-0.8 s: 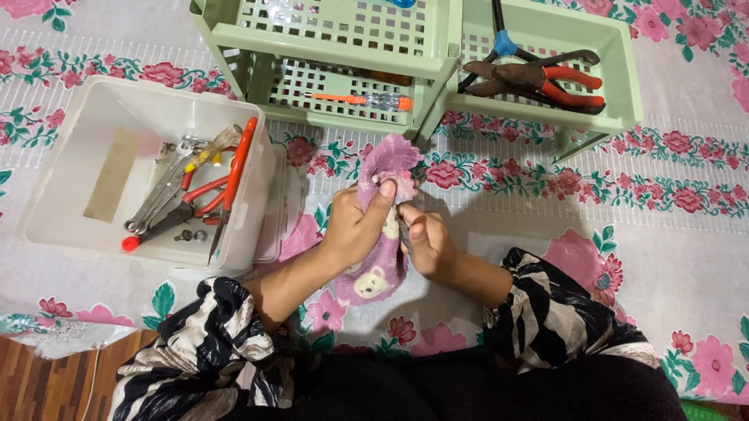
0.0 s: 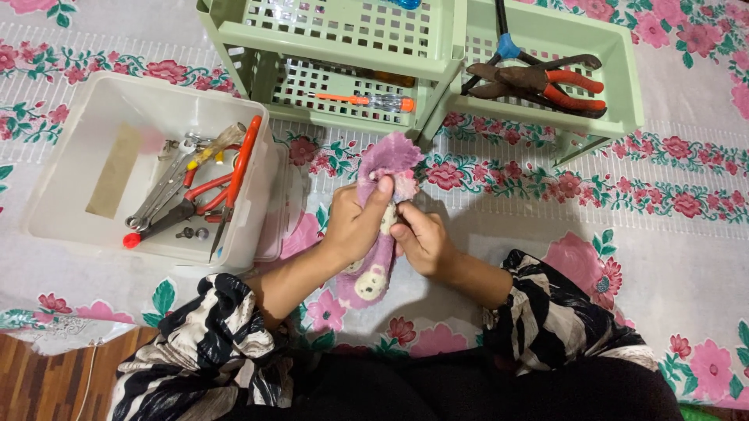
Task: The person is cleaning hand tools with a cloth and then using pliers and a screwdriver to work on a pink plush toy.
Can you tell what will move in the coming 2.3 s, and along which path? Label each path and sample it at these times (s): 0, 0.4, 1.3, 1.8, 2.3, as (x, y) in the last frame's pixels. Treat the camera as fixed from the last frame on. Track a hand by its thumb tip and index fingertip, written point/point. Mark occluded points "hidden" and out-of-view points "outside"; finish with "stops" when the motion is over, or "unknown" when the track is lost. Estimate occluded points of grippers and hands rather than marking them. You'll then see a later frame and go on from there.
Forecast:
pink bear-print cloth: (379, 228) (371, 215) (368, 210) (384, 237) (382, 227)
slim metal tool with yellow band: (399, 214) (390, 212) (387, 196) (405, 183) (407, 182)
left hand: (386, 179)/(395, 203) (359, 158)/(391, 178) (350, 152)/(384, 169) (402, 195)/(423, 180) (391, 181)/(414, 179)
right hand: (393, 226)/(390, 216) (398, 224)/(388, 221) (398, 216)/(389, 216) (413, 205)/(400, 193) (408, 208)/(399, 204)

